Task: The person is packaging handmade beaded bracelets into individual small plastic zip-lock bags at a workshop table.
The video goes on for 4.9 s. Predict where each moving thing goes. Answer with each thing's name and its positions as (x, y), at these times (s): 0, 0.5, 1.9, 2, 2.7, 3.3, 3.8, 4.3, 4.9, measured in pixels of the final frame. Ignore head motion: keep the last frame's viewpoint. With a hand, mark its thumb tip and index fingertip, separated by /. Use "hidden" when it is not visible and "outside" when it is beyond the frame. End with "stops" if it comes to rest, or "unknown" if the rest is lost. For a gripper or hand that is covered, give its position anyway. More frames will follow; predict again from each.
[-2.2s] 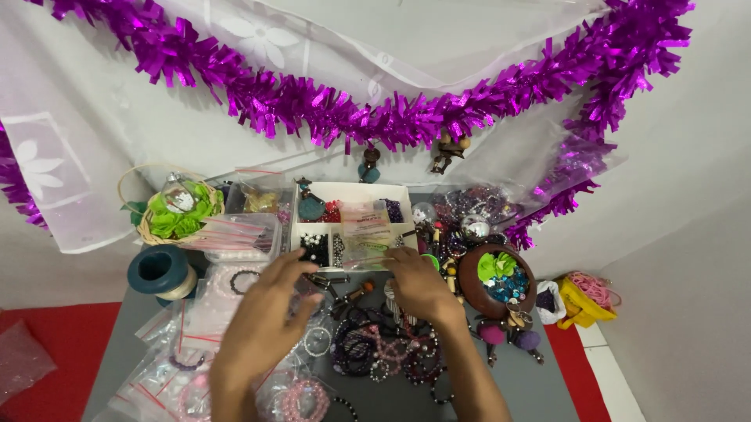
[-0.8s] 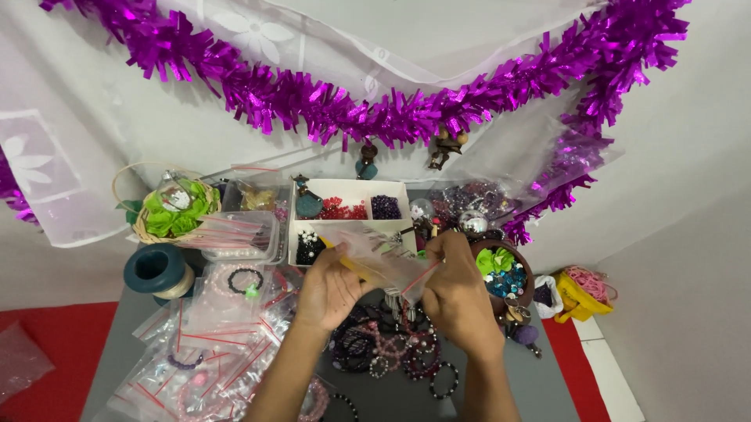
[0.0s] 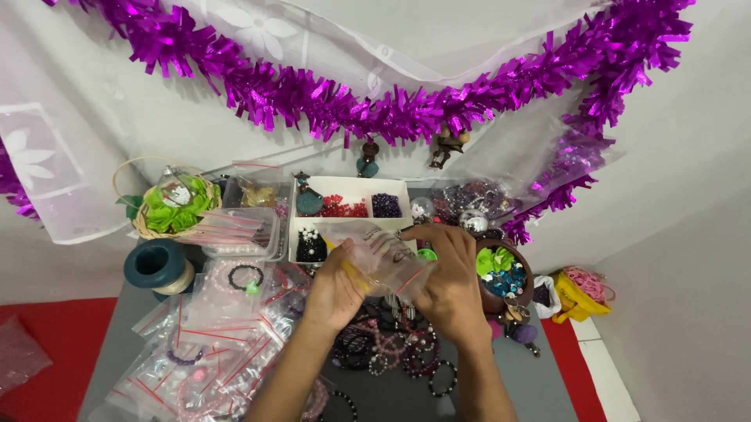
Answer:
pack of zip bags with yellow label: (373, 260) (368, 257) (360, 254) (358, 256) (364, 258) (362, 244) stops
small clear zip bag: hidden hidden (409, 272) (407, 269) (469, 255) (394, 270) (376, 280) (384, 278) (377, 272)
left hand: (349, 243)/(365, 246) (341, 232)/(358, 229) (336, 258)/(314, 208) (329, 247)/(319, 213) (344, 237)/(345, 238) (397, 282)/(390, 271) (381, 272)/(376, 269) (372, 285)/(363, 280) (381, 282)/(377, 242)
right hand: (407, 270)/(404, 244) (410, 267)/(426, 289) (417, 270)/(426, 280) (418, 275)/(422, 283) (455, 252)/(462, 232) (407, 270)/(408, 254) (398, 273)/(404, 260) (404, 261)/(399, 258) (378, 279)/(371, 261)

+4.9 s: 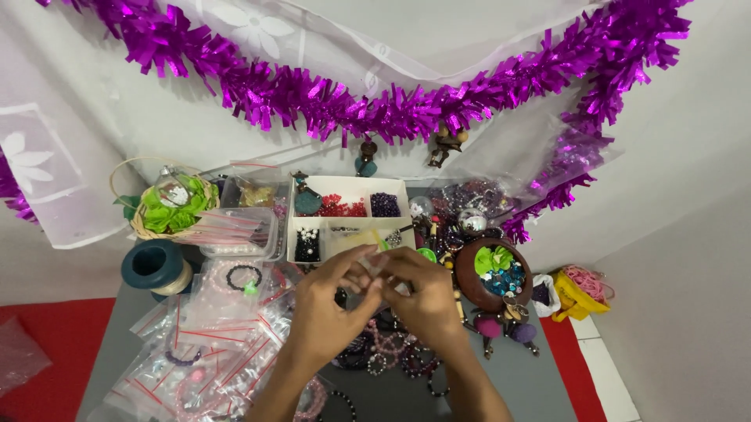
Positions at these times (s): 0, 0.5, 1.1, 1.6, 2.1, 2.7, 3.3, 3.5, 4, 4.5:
small clear zip bag: (374, 274) (373, 268) (385, 293) (336, 270) (324, 258) (356, 288) (366, 290) (371, 291) (371, 280) (382, 273)
black bracelet with white beads: (437, 382) (437, 382) (437, 382) (437, 382) (427, 338) (413, 276) (387, 278) (386, 282) (376, 287) (377, 298)
left hand: (378, 285)/(374, 244) (340, 277)/(336, 258) (409, 321)/(394, 259) (355, 289)/(324, 235) (345, 276)/(317, 232) (370, 319)/(352, 258) (394, 319)/(368, 258) (398, 313)/(374, 258) (399, 297)/(368, 249) (372, 294)/(377, 278)
right hand: (376, 281)/(368, 264) (409, 291)/(406, 251) (396, 304)/(392, 279) (448, 355)/(445, 341) (413, 376)/(421, 376) (449, 274)/(435, 264) (403, 274)/(399, 258) (398, 274)/(399, 266) (393, 286)/(388, 281) (424, 252)/(423, 229)

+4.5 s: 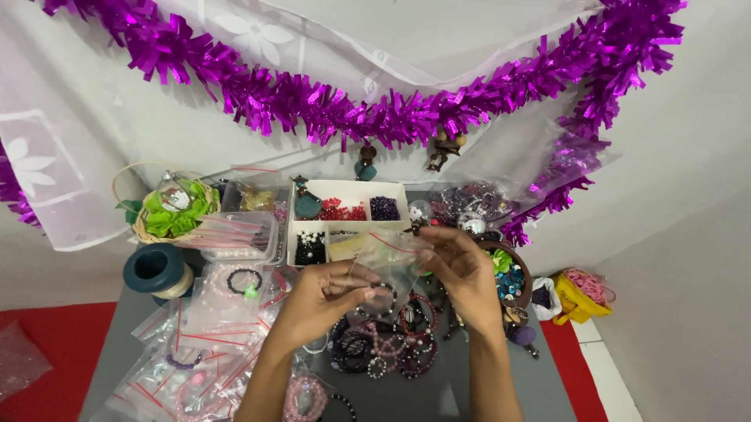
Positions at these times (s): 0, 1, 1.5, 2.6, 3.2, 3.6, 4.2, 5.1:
small clear zip bag: (381, 275) (378, 287) (381, 289) (381, 291) (383, 294) (387, 294) (385, 298) (373, 294)
left hand: (372, 296)/(377, 281) (364, 269)/(361, 267) (380, 279)/(374, 274) (376, 281)/(375, 275) (374, 282)/(372, 278) (381, 285)/(376, 281) (386, 292)/(380, 282) (370, 296)/(369, 260)
right hand: (423, 254)/(422, 232) (400, 283)/(403, 246) (391, 274)/(391, 271) (390, 284)/(393, 271) (405, 282)/(402, 280) (410, 282)/(404, 280) (401, 285)/(400, 280) (409, 284)/(399, 276)

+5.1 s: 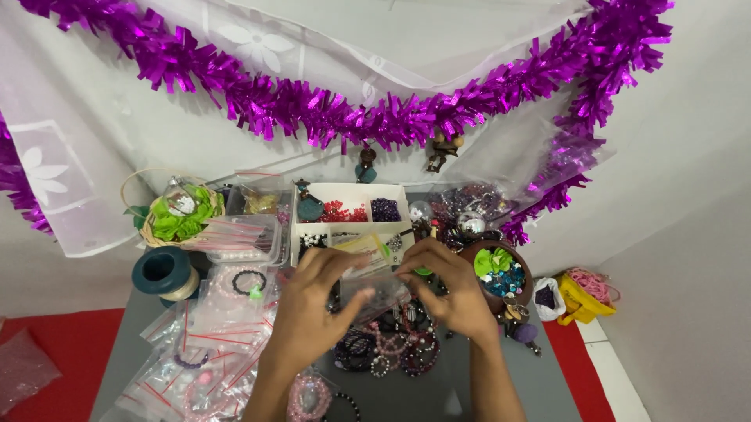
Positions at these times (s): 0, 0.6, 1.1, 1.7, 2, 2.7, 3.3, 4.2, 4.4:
pack of zip bags with yellow label: (365, 253) (365, 253) (364, 262) (363, 262) (368, 246) (363, 259) (355, 213) (367, 247) (367, 247)
small clear zip bag: (375, 293) (250, 243) (236, 288) (235, 282) stops
bagged purple bracelet with charm: hidden (306, 300) (306, 300) (306, 300) (306, 300) (306, 300) hidden hidden (281, 311)
left hand: (371, 292)/(369, 257) (258, 256)/(270, 242) (181, 283)/(205, 270) (250, 296)/(279, 274) (279, 307)/(299, 282) (296, 309)/(308, 287) (302, 307)/(315, 282) (290, 324)/(309, 305) (264, 337)/(286, 310)
right hand: (409, 280)/(399, 272) (383, 289)/(381, 260) (392, 292)/(393, 276) (390, 304)/(397, 300) (393, 278)/(391, 262) (388, 302)/(380, 284) (400, 254)/(403, 233) (399, 309)/(397, 289) (393, 329)/(386, 317)

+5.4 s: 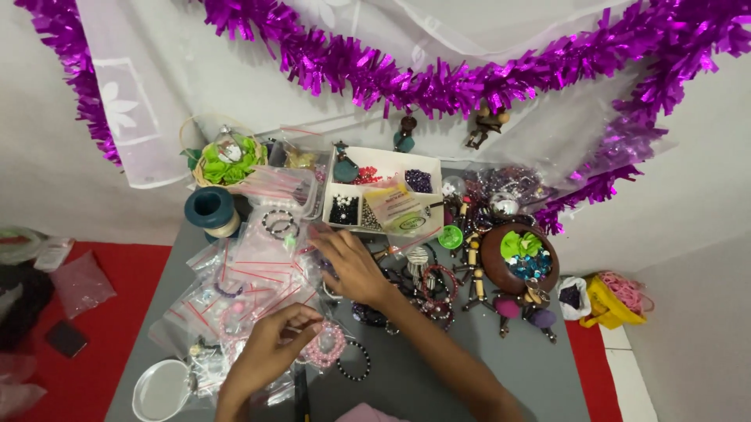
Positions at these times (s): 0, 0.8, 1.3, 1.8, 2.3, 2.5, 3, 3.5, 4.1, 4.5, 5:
bagged purple bracelet with charm: (323, 256) (349, 303) (344, 312) (349, 308) (291, 300) (249, 302) (253, 309) hidden hidden hidden hidden
bagged red bracelet: (320, 240) (320, 240) (320, 240) (342, 302) (292, 289) (247, 290) (253, 297) hidden hidden hidden hidden
bagged pink bead bracelet: (324, 342) (324, 342) (324, 342) (324, 342) (324, 342) (317, 343) (339, 314) (324, 332) (268, 319) (308, 330) (324, 309)
bagged small white bracelet: (330, 290) (330, 290) (330, 290) (330, 290) (330, 290) (330, 290) (330, 290) (330, 290) (330, 291) (344, 256) (330, 293)
left hand: (321, 325)/(325, 323) (322, 266)/(347, 275) (334, 285)/(345, 269) (332, 275)/(357, 272) (285, 272)/(297, 259) (232, 270)/(245, 264) (232, 277)/(253, 269) (314, 282)/(344, 286) (249, 294)/(271, 293) (284, 294)/(324, 296) (317, 293)/(330, 275)
right hand: (320, 271)/(310, 242) (365, 318)/(355, 291) (351, 362)/(355, 331) (360, 325)/(359, 321) (333, 330)/(334, 315) (316, 331)/(331, 323) (347, 304)/(344, 289) (325, 336)/(308, 330) (319, 298)/(323, 281) (357, 262)/(347, 251) (350, 321)/(340, 304)

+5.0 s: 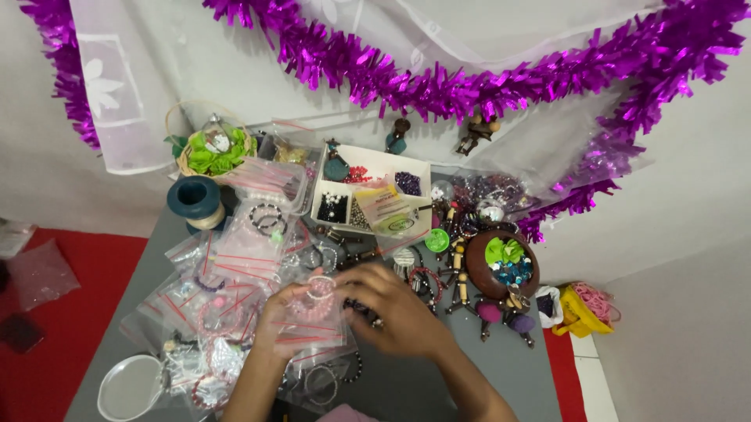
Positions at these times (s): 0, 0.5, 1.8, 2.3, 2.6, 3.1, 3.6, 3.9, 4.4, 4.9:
bagged purple bracelet with charm: hidden hidden (384, 267) (372, 268) (363, 273) (365, 272) (363, 274) (366, 274) (367, 285) (365, 288)
bagged small white bracelet: (320, 287) (337, 281) hidden hidden hidden hidden hidden hidden hidden hidden
left hand: (306, 287)/(320, 270) (320, 283)/(328, 270) (299, 300)/(304, 286) (324, 270)/(315, 256) (354, 265)/(346, 248) (382, 294)/(369, 237) (377, 295)/(359, 237) (378, 299)/(362, 236) (359, 278)/(356, 236) (368, 266)/(372, 248)
right hand: (343, 315)/(333, 297) (341, 317)/(336, 312) (403, 248)/(408, 253) (381, 263)/(389, 262) (366, 271)/(374, 266) (369, 263)/(372, 265) (383, 270)/(377, 273) (367, 288)/(374, 277) (380, 285)/(377, 281) (380, 290)/(384, 286)

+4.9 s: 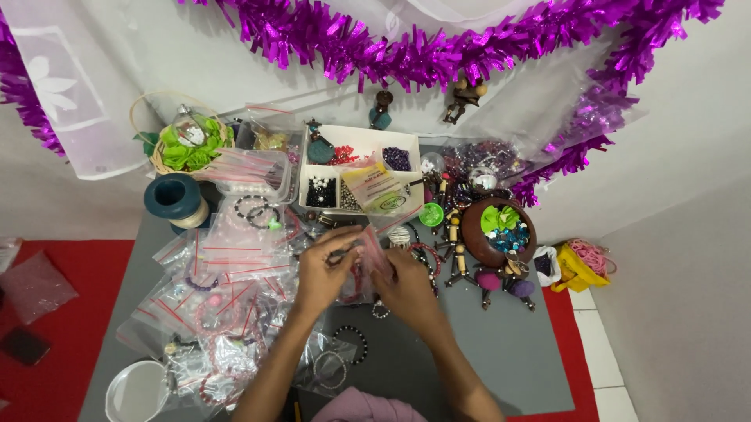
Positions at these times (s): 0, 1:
bagged purple bracelet with charm: (361, 272) (357, 287)
left hand: (362, 250)/(364, 232) (359, 259)/(364, 247)
right hand: (376, 272)/(381, 268) (371, 266)/(372, 255)

